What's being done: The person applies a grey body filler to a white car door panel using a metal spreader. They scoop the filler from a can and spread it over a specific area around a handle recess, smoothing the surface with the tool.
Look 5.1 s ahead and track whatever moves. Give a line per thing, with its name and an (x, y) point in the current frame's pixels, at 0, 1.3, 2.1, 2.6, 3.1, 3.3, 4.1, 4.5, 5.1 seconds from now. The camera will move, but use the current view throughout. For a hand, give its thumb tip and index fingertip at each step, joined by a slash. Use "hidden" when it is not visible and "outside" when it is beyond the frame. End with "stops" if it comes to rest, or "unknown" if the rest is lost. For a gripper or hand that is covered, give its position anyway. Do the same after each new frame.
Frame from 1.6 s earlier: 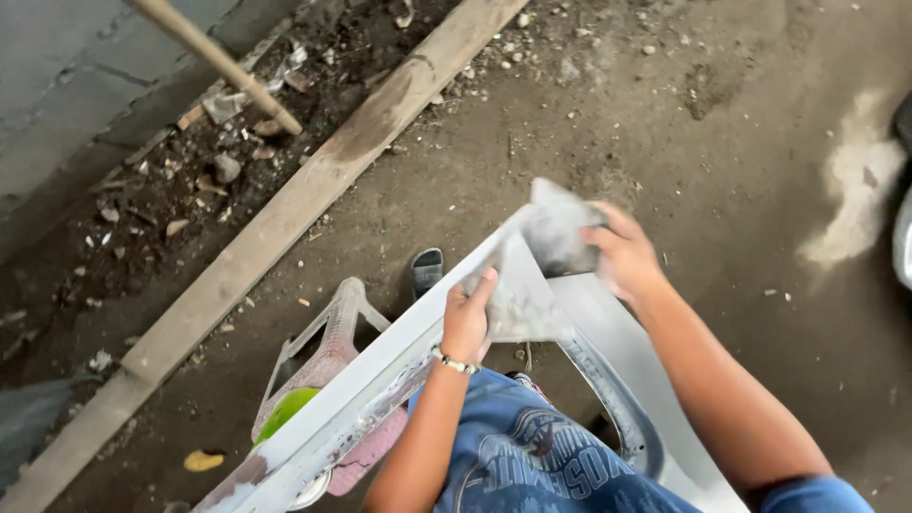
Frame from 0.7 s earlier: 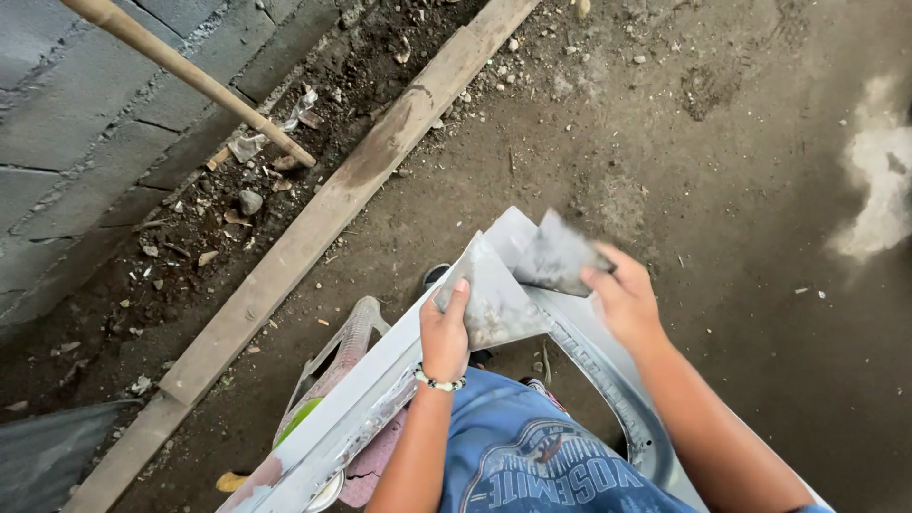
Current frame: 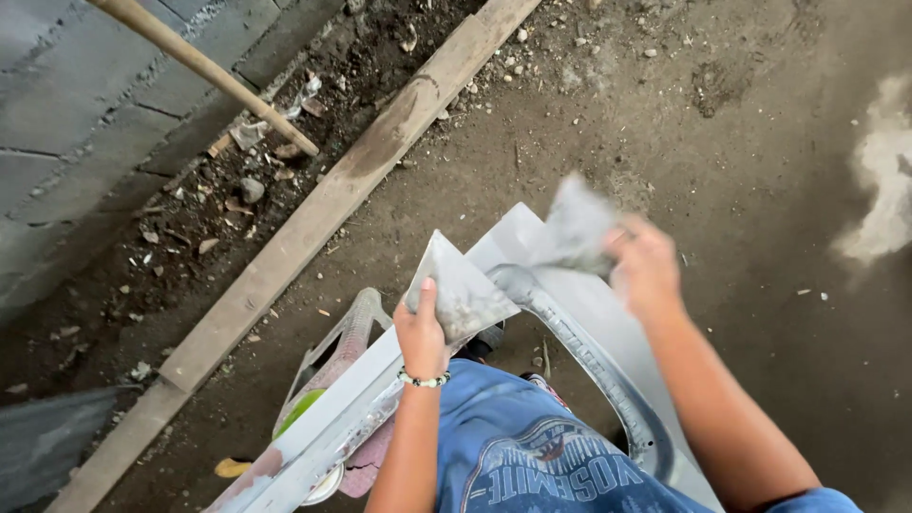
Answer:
wide filler-smeared metal spreader: (459, 294) (462, 295) (466, 293) (464, 289) (464, 291) (472, 292) (440, 283) (426, 288) (421, 282)
metal spreader with dark grip: (577, 228) (521, 214) (530, 211) (542, 229) (581, 289) (582, 269) (560, 309) (508, 201) (518, 217)
left hand: (427, 282)/(438, 277) (433, 285)/(444, 277) (436, 282)/(447, 274) (435, 278)/(446, 270) (436, 278)/(444, 270) (445, 281)/(451, 270) (408, 279)/(421, 268) (391, 284)/(405, 273) (387, 278)/(401, 268)
right hand: (600, 240)/(595, 221) (546, 206)/(513, 215) (549, 230)/(514, 222) (556, 255)/(523, 242) (600, 307)/(561, 290) (595, 292)/(580, 259) (578, 320)/(557, 293) (527, 216)/(494, 208) (529, 242)/(501, 238)

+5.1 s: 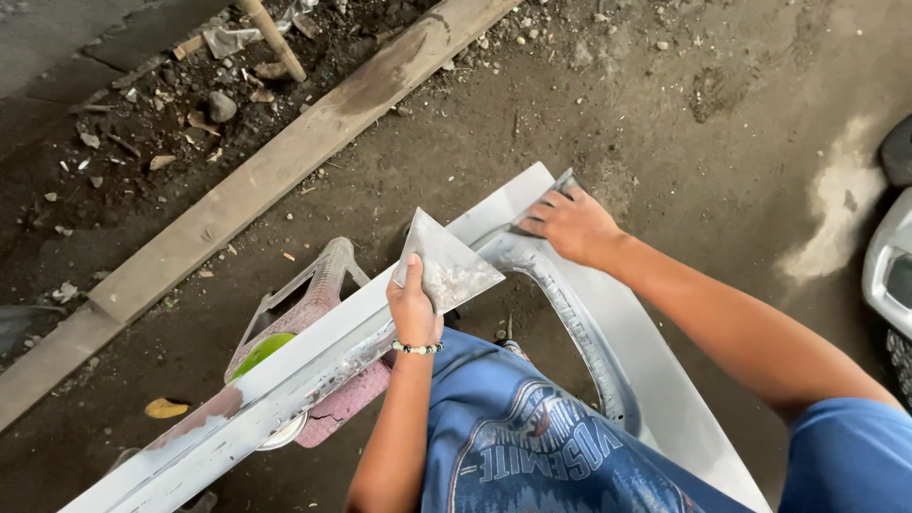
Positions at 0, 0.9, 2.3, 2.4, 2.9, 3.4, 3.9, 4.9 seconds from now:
wide filler-smeared metal spreader: (446, 264) (447, 267) (482, 277) (479, 279) (483, 278) (491, 279) (497, 276) (501, 279)
metal spreader with dark grip: (544, 205) (582, 216) (594, 261) (589, 259) (594, 260) hidden hidden (598, 259)
left hand: (412, 257)/(424, 249) (417, 256)/(426, 248) (454, 264)/(458, 258) (452, 264)/(456, 257) (454, 265)/(456, 257) (465, 262)/(464, 252) (473, 260)/(477, 253) (470, 262)/(483, 254)
right hand: (554, 231)/(524, 224) (559, 263)/(563, 257) (560, 244)/(558, 226) (562, 244)/(558, 227) (559, 241)/(555, 221) (563, 241)/(556, 224) (564, 238)/(558, 222) (615, 273)/(612, 244)

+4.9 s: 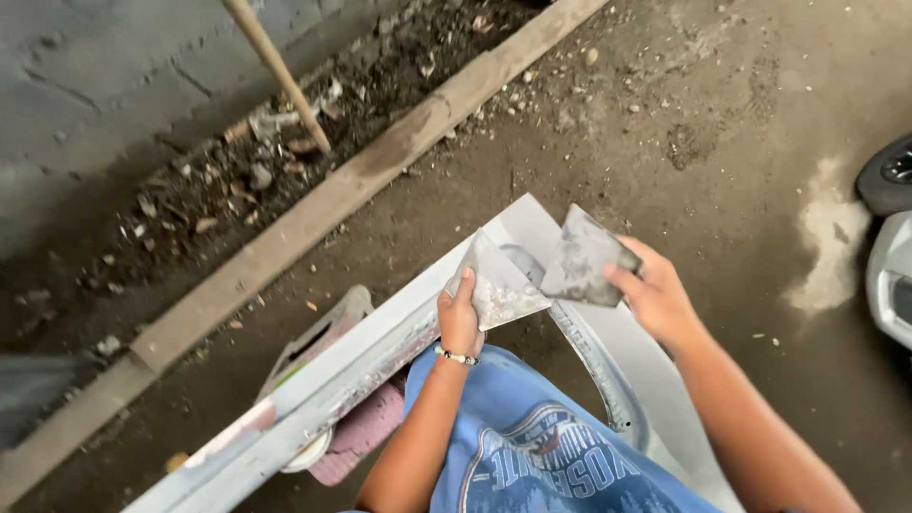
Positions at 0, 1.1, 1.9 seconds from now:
wide filler-smeared metal spreader: (497, 286) (499, 287) (464, 286)
metal spreader with dark grip: (586, 261) (653, 308) (548, 228)
left hand: (468, 271)/(480, 264) (475, 274)/(482, 269) (438, 277)/(444, 276)
right hand: (602, 272)/(598, 247) (669, 299)/(673, 286) (551, 213)/(547, 194)

